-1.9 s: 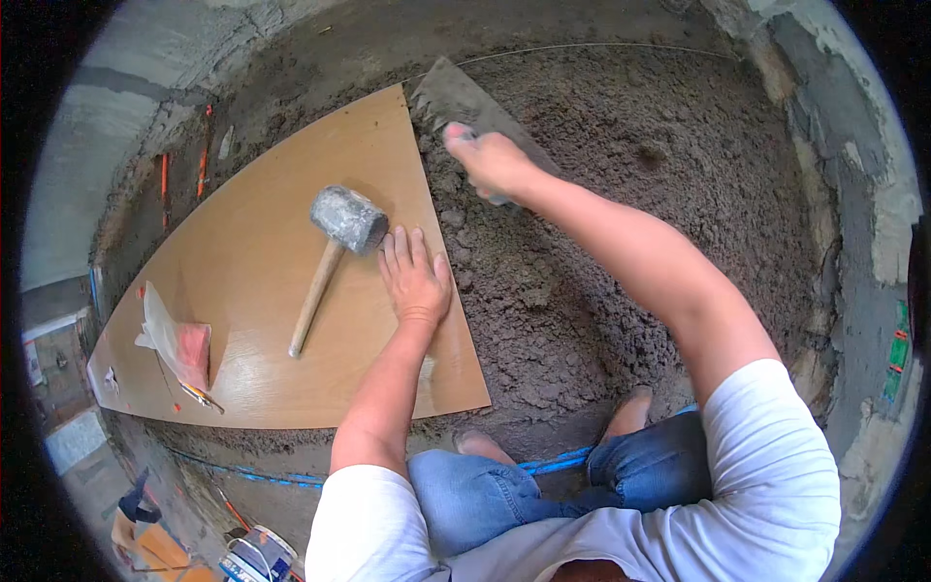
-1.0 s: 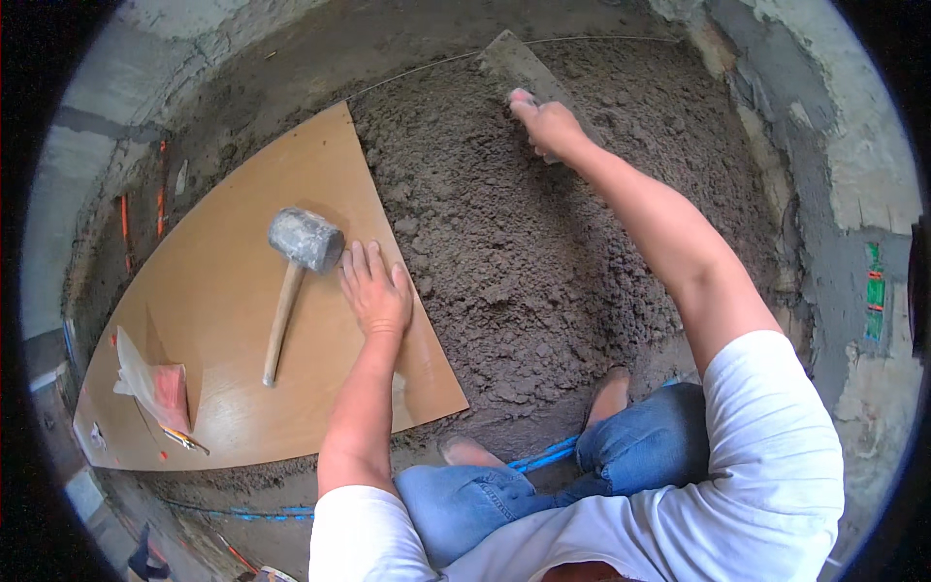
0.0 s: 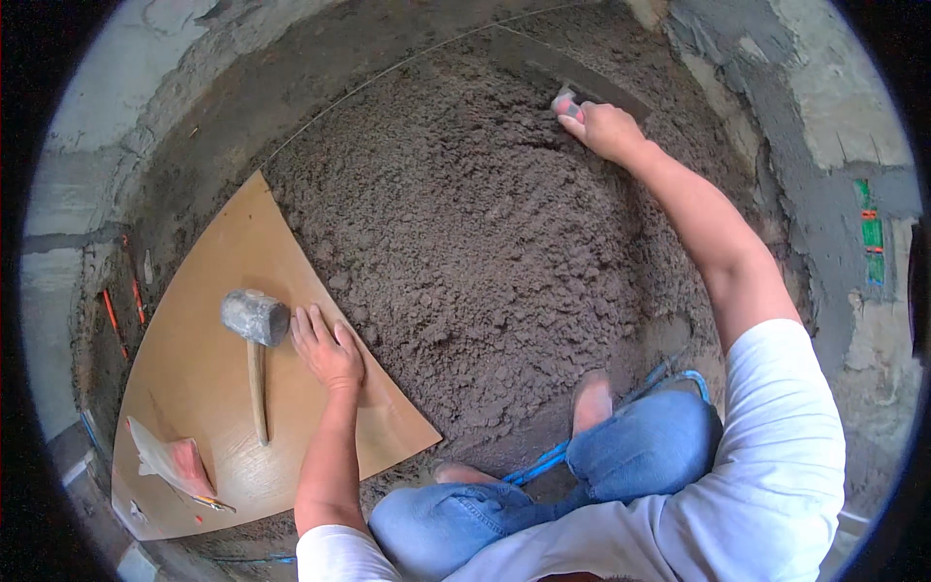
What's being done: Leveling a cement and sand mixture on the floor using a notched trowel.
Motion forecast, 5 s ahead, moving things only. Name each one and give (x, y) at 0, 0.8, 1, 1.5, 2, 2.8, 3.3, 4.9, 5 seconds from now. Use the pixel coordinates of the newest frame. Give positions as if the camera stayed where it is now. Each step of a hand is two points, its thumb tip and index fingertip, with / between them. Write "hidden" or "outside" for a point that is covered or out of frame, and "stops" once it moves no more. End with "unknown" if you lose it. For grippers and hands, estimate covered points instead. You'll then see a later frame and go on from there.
notched trowel with red and gray handle: (567, 83) (562, 64) (489, 96) (551, 73) (400, 162) (452, 264) (470, 323) (495, 325) (501, 328)
right hand: (563, 122)/(587, 125) (524, 72)/(541, 103) (482, 119)/(515, 145) (552, 32)/(537, 50) (388, 124)/(392, 157) (452, 307)/(489, 320) (510, 373)/(537, 356) (512, 368)/(543, 351) (521, 372)/(551, 354)

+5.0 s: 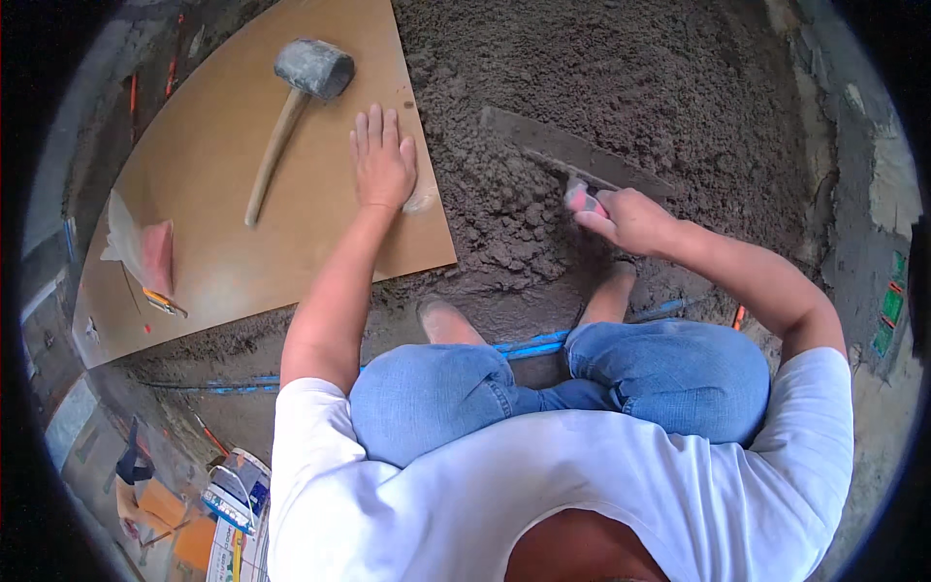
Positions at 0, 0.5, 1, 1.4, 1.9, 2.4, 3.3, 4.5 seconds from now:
notched trowel with red and gray handle: (573, 164) (574, 156) (552, 127) (585, 185) (570, 233) (615, 127) (519, 63) outside
left hand: (408, 141)/(391, 112) (439, 180)/(425, 145) (420, 158)/(408, 127) unknown
right hand: (580, 213)/(608, 216) (578, 205)/(600, 218) (572, 180)/(597, 189) (601, 248)/(617, 249) (594, 281)/(617, 270) (620, 172)/(627, 199) (546, 100)/(576, 116) outside

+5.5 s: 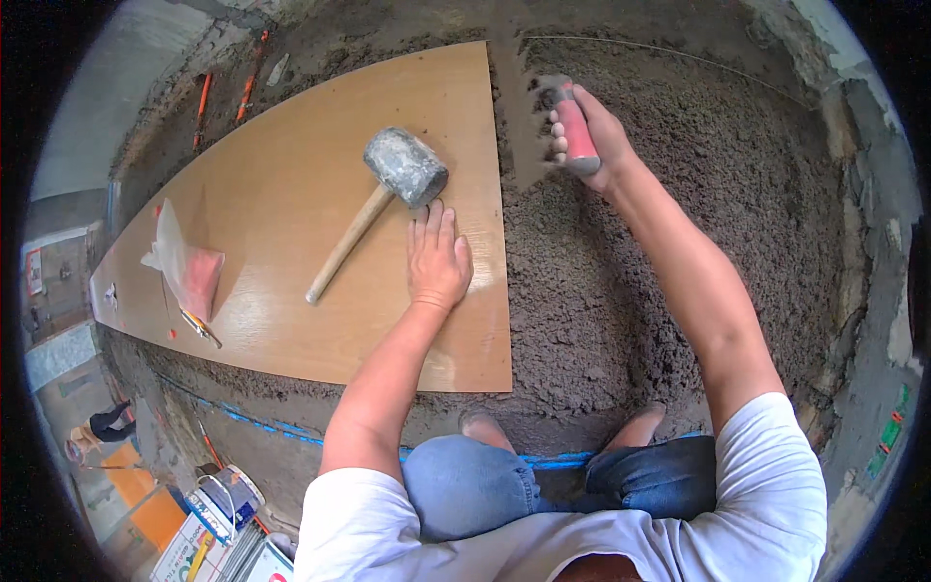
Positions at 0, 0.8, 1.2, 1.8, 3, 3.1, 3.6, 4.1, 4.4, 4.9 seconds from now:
notched trowel with red and gray handle: (538, 113) (553, 239) (539, 108) (546, 225) (601, 276) (595, 306) (606, 349) (640, 263) (638, 348) (636, 335)
right hand: (574, 89)/(556, 116) (580, 223)/(572, 246) (566, 98)/(565, 120) (564, 223)/(563, 237) (619, 296)/(628, 311) (603, 323)/(622, 340) (639, 400)/(652, 385) (654, 323)/(669, 317) (656, 406)/(669, 398) (660, 398)/(669, 386)

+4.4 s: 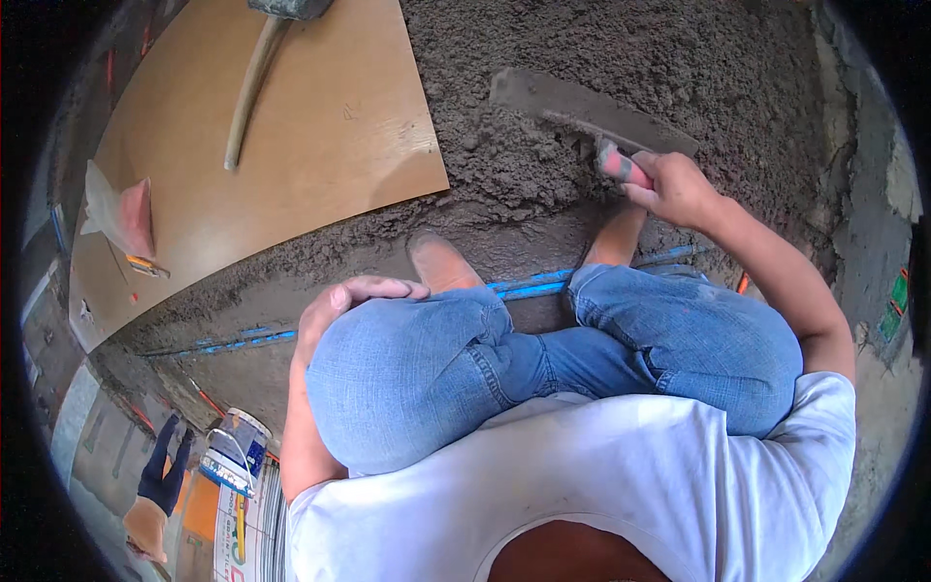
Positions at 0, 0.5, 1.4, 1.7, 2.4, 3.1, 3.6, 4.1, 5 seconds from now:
notched trowel with red and gray handle: (594, 121) (585, 102) outside outside outside outside (746, 102) (640, 64) (735, 117)
left hand: (338, 292)/(394, 295) (344, 284)/(392, 271) (368, 45)/(354, 21) (373, 31)/(358, 8) (371, 35)/(360, 10) (365, 32)/(357, 7) (365, 30)/(355, 7) (356, 30)/(344, 9) (383, 37)/(353, 16)
right hand: (632, 188)/(647, 181) (635, 175)/(643, 163) (577, 29)/(592, 25) outside outside outside (745, 165)/(748, 155) (626, 108)/(634, 112) (739, 124)/(741, 131)

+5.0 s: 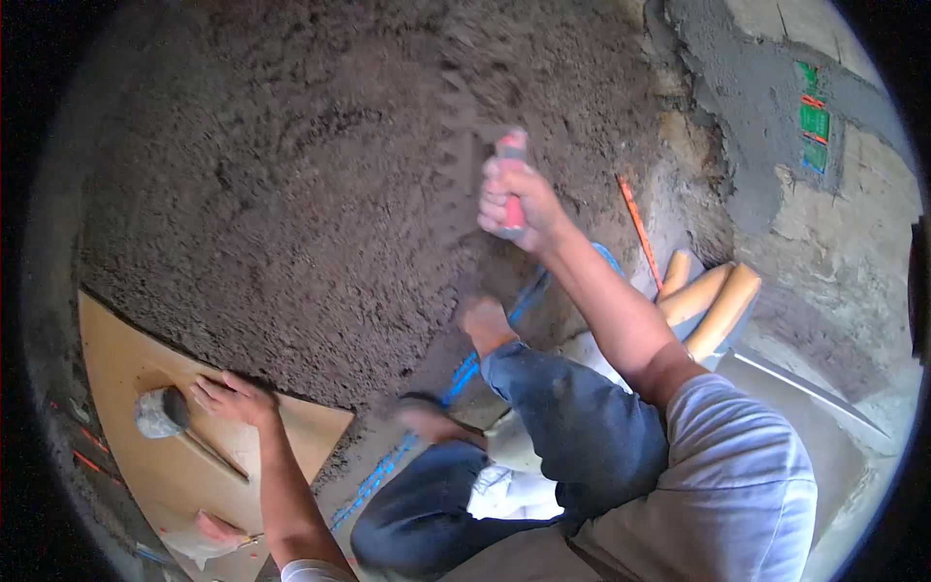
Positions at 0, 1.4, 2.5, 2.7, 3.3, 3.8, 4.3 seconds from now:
notched trowel with red and gray handle: (480, 175) outside outside outside outside outside outside
right hand: (488, 181)/(497, 181) outside outside outside outside outside outside

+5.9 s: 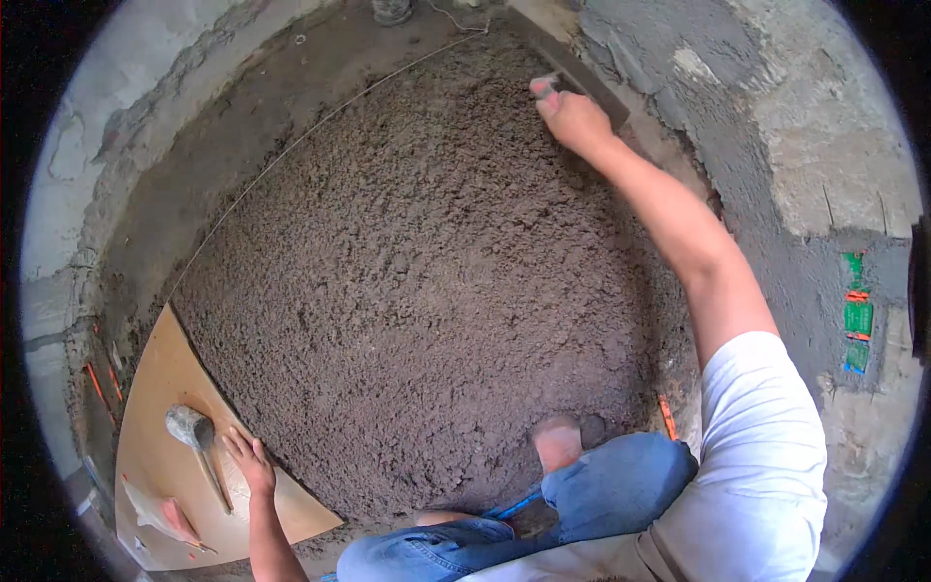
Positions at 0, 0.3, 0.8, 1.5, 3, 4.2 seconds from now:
notched trowel with red and gray handle: (561, 73) (533, 73) (544, 73) (495, 81) (549, 85) (582, 84)
right hand: (546, 102)/(563, 108) (522, 93)/(538, 110) (518, 66)/(517, 98) (483, 75)/(483, 107) (538, 104)/(546, 124) (559, 111)/(575, 119)

